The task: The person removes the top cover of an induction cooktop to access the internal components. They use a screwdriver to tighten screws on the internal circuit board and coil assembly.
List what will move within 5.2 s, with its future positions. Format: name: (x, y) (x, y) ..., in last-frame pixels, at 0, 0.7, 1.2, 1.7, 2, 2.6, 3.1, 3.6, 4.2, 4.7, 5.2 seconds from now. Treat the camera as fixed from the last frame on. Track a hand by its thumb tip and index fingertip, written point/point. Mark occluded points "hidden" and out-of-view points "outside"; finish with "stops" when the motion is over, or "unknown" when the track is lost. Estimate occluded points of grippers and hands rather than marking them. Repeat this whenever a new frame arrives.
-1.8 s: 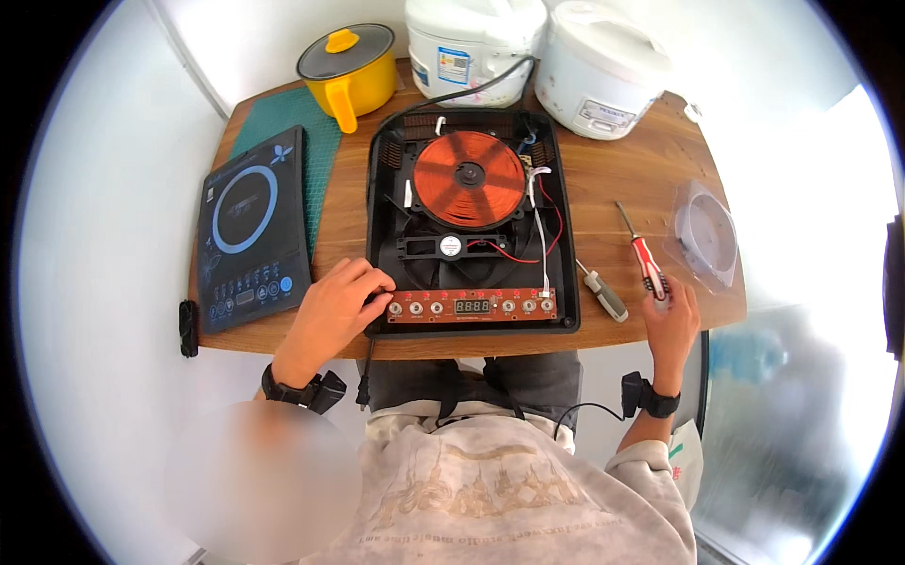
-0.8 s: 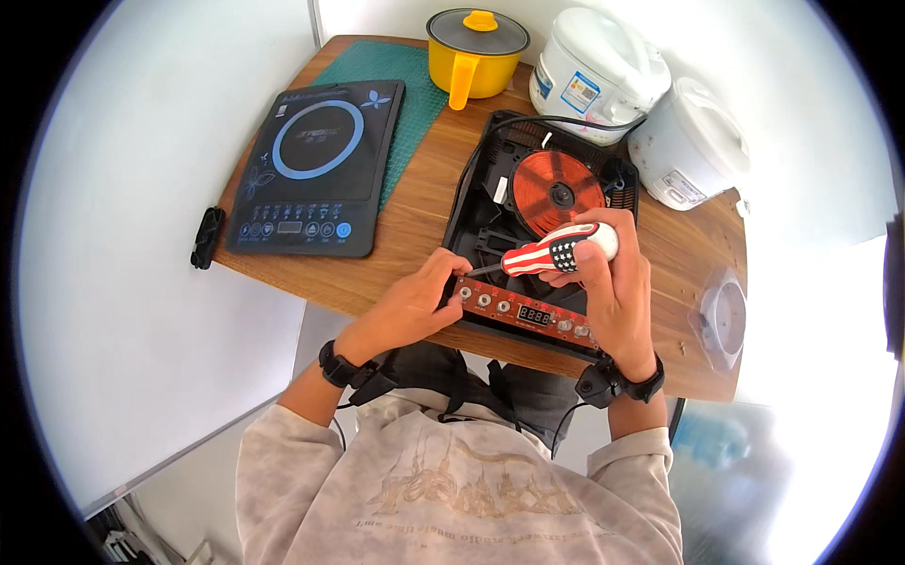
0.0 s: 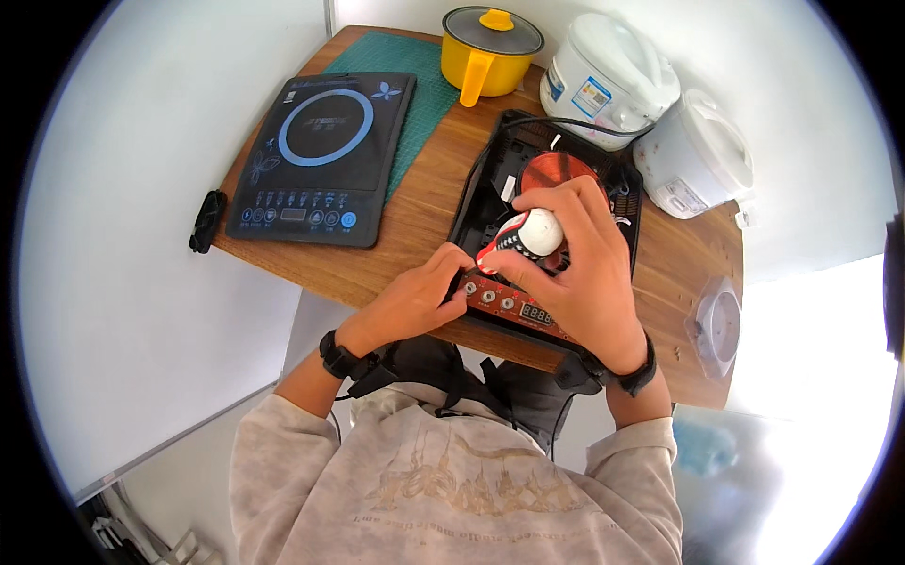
right hand: (503, 250)/(529, 195) (513, 244)/(520, 192) (512, 251)/(512, 194) (514, 242)/(514, 192) (510, 247)/(518, 189) (511, 250)/(516, 204) (507, 259)/(525, 213) (497, 267)/(524, 213) (508, 259)/(516, 213) stops

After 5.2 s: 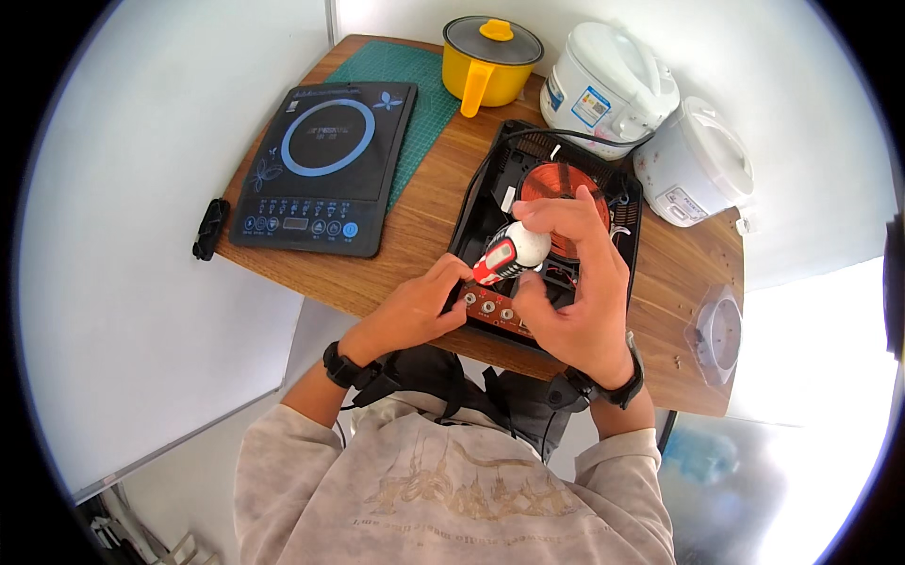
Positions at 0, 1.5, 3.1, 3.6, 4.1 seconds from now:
red and white flag-pattern screwdriver: (505, 254) (501, 253) (524, 258) stops
right hand: (506, 272)/(514, 231) (513, 271)/(500, 219) (515, 278)/(529, 219) stops

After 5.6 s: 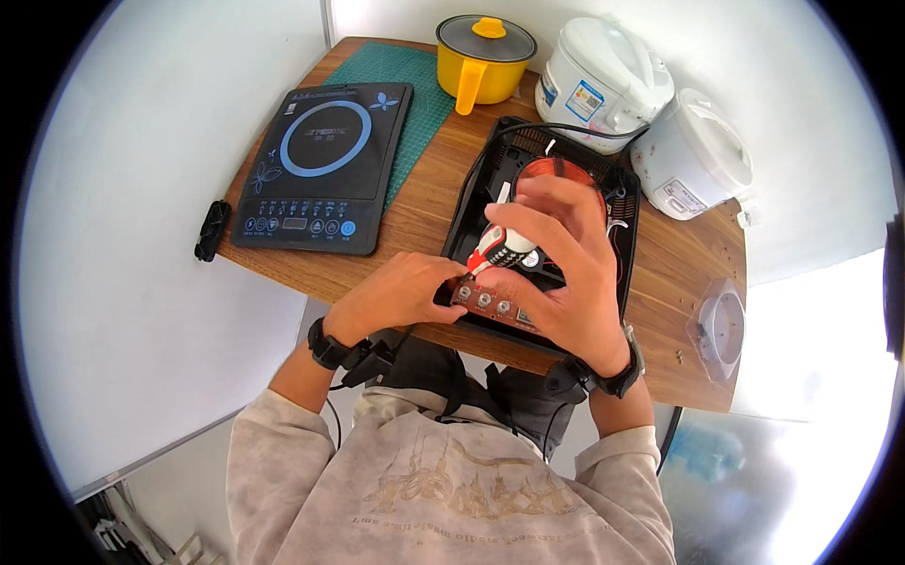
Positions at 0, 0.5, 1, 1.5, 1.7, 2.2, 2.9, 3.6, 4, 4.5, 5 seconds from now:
red and white flag-pattern screwdriver: (493, 250) (489, 243) (493, 237) (486, 238) (491, 238) (488, 240) (488, 239) (488, 239) (490, 238) (495, 243) (540, 246)
right hand: (502, 260)/(498, 202) (502, 256)/(497, 203) (495, 251)/(500, 193) (496, 256)/(498, 202) (493, 256)/(498, 201) (495, 255)/(496, 202) (488, 257)/(492, 203) (484, 260)/(490, 213) (486, 261)/(494, 206) (497, 264)/(504, 208) (544, 262)/(578, 208)

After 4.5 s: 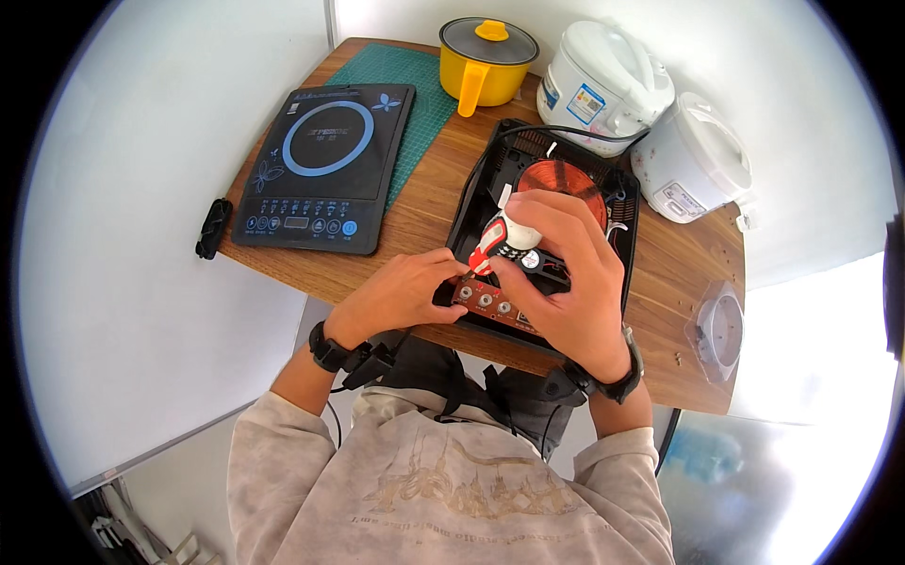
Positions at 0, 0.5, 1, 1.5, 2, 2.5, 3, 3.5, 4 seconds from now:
red and white flag-pattern screwdriver: (496, 243) (540, 246) (648, 288) (663, 310) (712, 370) (690, 441) (680, 443) (679, 440) (677, 395)
small screw: hidden hidden (538, 291) (547, 304) (608, 306) (643, 306) (665, 307) hidden hidden
left hand: (462, 309)/(463, 276) (461, 310)/(463, 276) (454, 292)/(463, 255) (539, 318)/(549, 296) (556, 322)/(559, 314) (651, 345)/(650, 334) (664, 307)/(664, 304) (662, 305)/(659, 299) (488, 298)/(501, 276)
right hand: (498, 264)/(505, 209) (545, 262)/(578, 209) (682, 295)/(728, 271) (699, 324)/(735, 301) (734, 388)/(761, 384) (704, 458)/(720, 460) (693, 458)/(709, 461) (693, 454)/(708, 453) (703, 415)/(700, 414)

